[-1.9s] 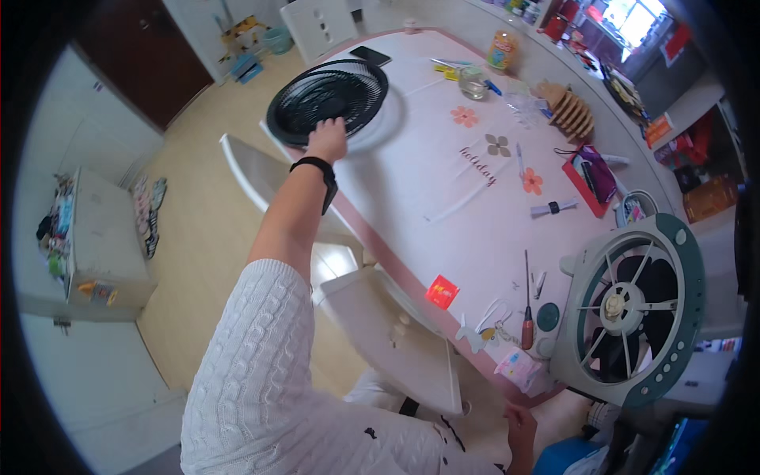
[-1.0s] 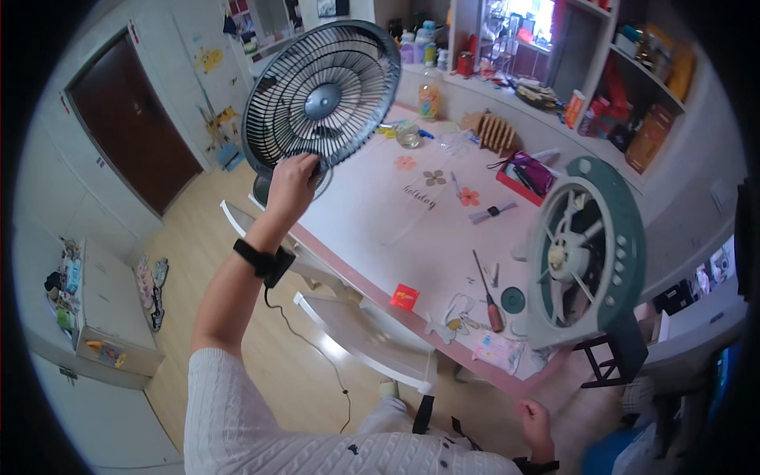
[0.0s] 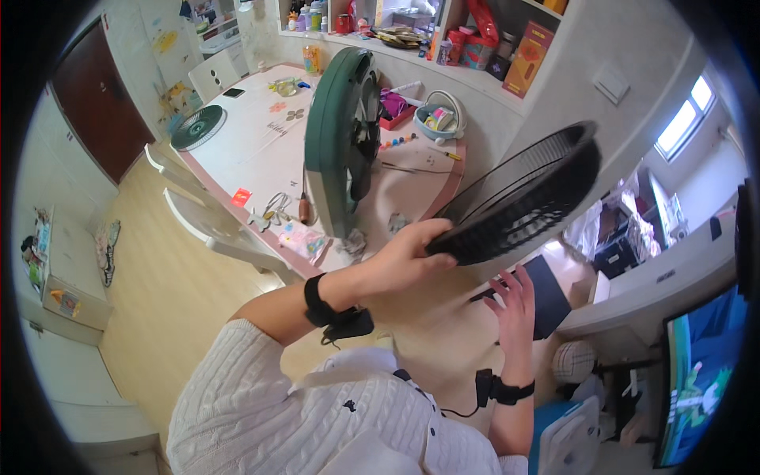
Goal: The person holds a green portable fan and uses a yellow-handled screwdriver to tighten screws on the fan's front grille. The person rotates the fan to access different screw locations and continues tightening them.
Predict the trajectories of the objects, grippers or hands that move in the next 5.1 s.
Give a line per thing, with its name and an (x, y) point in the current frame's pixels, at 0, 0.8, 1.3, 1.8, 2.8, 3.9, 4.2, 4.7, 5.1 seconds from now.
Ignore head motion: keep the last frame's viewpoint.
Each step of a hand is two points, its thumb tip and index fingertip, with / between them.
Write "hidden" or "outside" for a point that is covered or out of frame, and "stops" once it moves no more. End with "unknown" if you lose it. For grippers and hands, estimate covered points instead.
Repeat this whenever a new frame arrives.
black fan grille: (520, 199) (387, 144) (370, 146) (364, 144) (354, 143) (351, 142) (352, 141) stops
green portable fan body: (341, 140) (341, 140) (341, 140) (327, 108) (300, 131) stops
left hand: (450, 267)/(454, 254) (355, 154)/(355, 156) (344, 155)/(340, 154) (333, 130)/(334, 123) (316, 132)/(292, 87) (314, 130)/(292, 82) (314, 130)/(292, 82) (317, 121)/(297, 66) (332, 98)/(313, 56)
right hand: (510, 290)/(513, 269) (423, 125)/(409, 133) (395, 132)/(383, 142) (385, 142)/(371, 153) (377, 141)/(365, 155) stops

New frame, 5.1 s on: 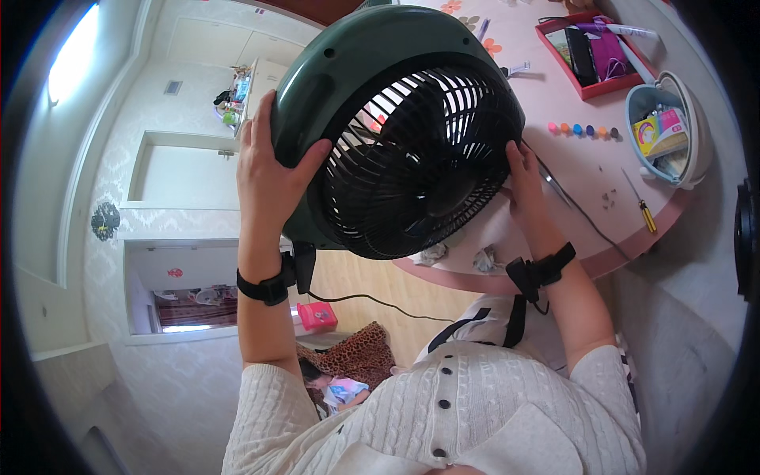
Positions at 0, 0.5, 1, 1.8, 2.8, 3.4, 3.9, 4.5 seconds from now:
black fan grille: (418, 163) (420, 168) (422, 164) (422, 167) (411, 170) (397, 176) (391, 181) (389, 185)
green portable fan body: (386, 112) (391, 121) (395, 119) (388, 122) (377, 106) (370, 106) (368, 104) (369, 99)
left hand: (324, 142)/(272, 90) (308, 140)/(262, 96) (307, 136)/(264, 95) (315, 136)/(268, 93) (335, 136)/(278, 87) (336, 135)/(281, 87) (337, 131)/(281, 84) (345, 124)/(286, 78)
right hand: (509, 139)/(510, 140) (505, 144)/(506, 137) (535, 152)/(530, 149) (610, 197)/(614, 195) (408, 72)/(414, 66) (410, 66)/(421, 62) (410, 62)/(428, 61) (416, 58)/(435, 51)

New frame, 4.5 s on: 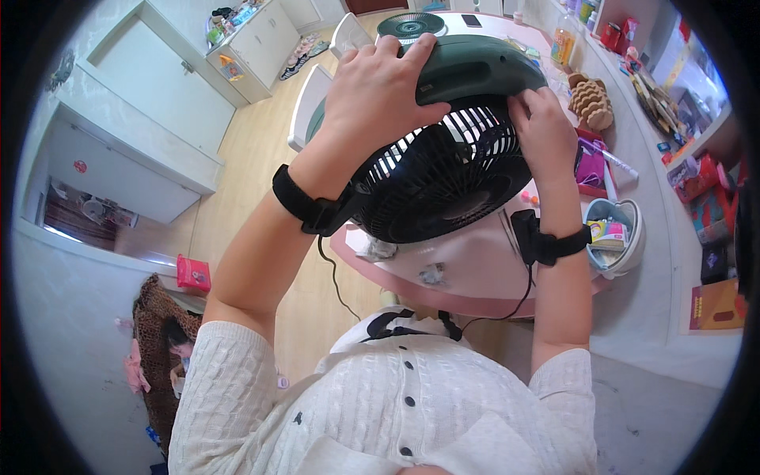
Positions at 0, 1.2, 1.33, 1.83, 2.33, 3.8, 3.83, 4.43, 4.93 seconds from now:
black fan grille: (444, 172) (442, 175) (441, 176) (437, 177) (451, 176) (420, 166) (420, 166) (383, 159) (389, 160)
green portable fan body: (445, 97) (441, 99) (437, 99) (442, 96) (441, 134) (425, 115) (423, 114) (395, 95) (402, 93)
small silver screw: hidden hidden hidden hidden hidden hidden hidden (523, 167) (516, 148)
left hand: (437, 104)/(432, 36) (443, 102)/(435, 37) (442, 100)/(431, 35) (439, 100)/(426, 33) (424, 92)/(421, 27) (369, 84)/(361, 15) (366, 87)/(354, 15) (359, 74)/(318, 1) (368, 76)/(329, 2)
right hand: (510, 100)/(520, 104) (518, 96)/(527, 98) (516, 95)/(526, 95) (515, 94)/(526, 99) (588, 238)/(589, 237) (514, 195)/(512, 193) (513, 197)/(511, 195) (523, 168)/(521, 167) (517, 152)/(519, 145)

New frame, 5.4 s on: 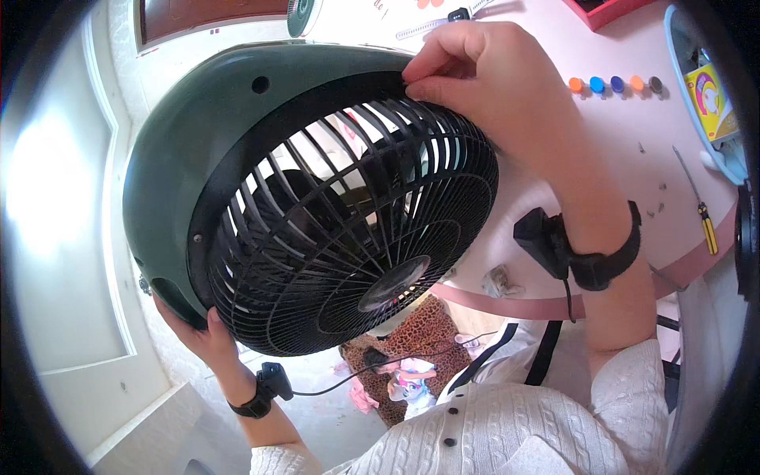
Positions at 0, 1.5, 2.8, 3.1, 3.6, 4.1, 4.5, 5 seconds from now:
black fan grille: (350, 223) hidden (354, 222) (353, 221) (352, 224) (340, 242) (322, 270) (321, 276)
green portable fan body: (279, 166) hidden (283, 165) (284, 164) (279, 165) (258, 184) (242, 213) (241, 219)
right hand: (416, 90)/(414, 76) (407, 89)/(426, 80) (410, 75)/(433, 68) (410, 78)/(436, 80) (410, 82)/(431, 76) (421, 58)/(443, 69) (433, 50)/(455, 50) (441, 42)/(465, 48)

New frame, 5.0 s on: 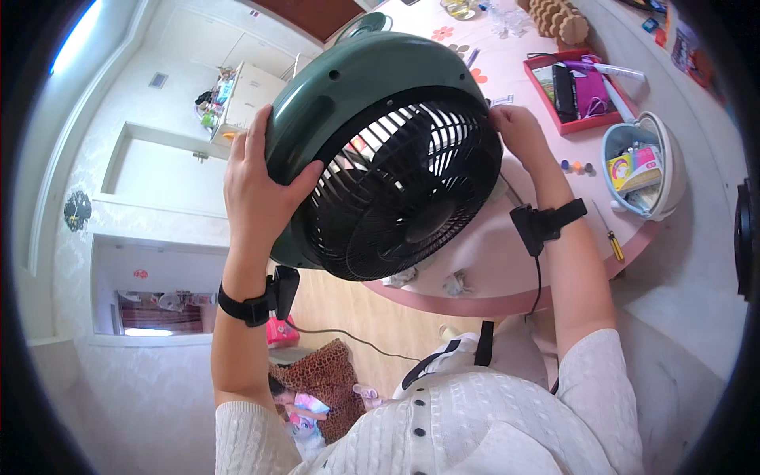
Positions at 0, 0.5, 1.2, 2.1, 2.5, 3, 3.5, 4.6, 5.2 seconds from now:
black fan grille: (401, 188) (399, 190) (400, 191) (398, 199) (385, 204) (364, 216) (361, 228) (338, 243) (330, 248)
green portable fan body: (370, 125) (370, 126) (373, 127) (373, 148) (350, 148) (325, 168) (304, 209) (310, 183) (298, 186)
left hand: (312, 163)/(268, 104) (314, 162)/(269, 103) (313, 159)/(270, 103) (308, 156)/(267, 105) (317, 158)/(276, 99) (305, 189)/(265, 102) (306, 218)/(240, 166) (316, 219)/(253, 165) (318, 217)/(257, 173)
right hand: (486, 112)/(492, 121) (484, 112)/(489, 120) (485, 117)/(484, 117) (580, 226)/(579, 222) (564, 200)/(567, 201) (351, 207)/(367, 198) (349, 199)/(362, 193) (321, 212)/(327, 206) (324, 207)/(330, 202)

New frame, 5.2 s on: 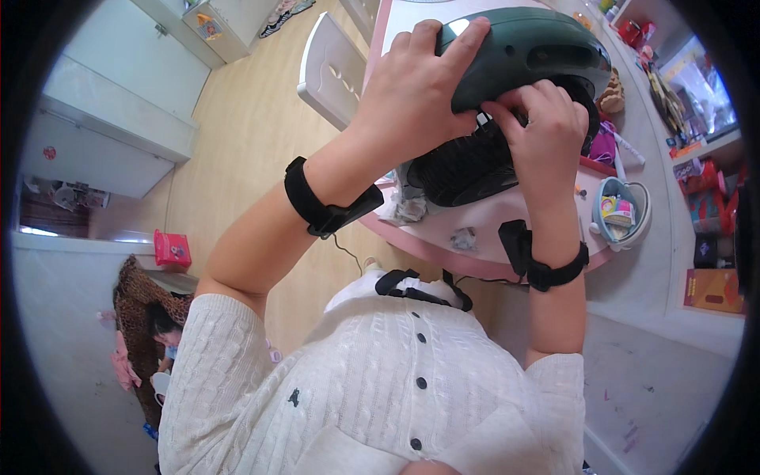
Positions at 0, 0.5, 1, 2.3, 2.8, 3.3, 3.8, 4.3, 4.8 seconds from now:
black fan grille: (489, 148) (482, 155) (480, 155) (478, 155) (479, 154) (476, 158) (480, 155) stops
right hand: (489, 106)/(503, 106) (496, 110)/(506, 108) (498, 108)/(511, 105) (498, 107)/(511, 107) (504, 114)/(511, 108) (498, 118)/(507, 113) (503, 119)/(511, 110) (495, 115)/(506, 112) (496, 116)/(508, 110)

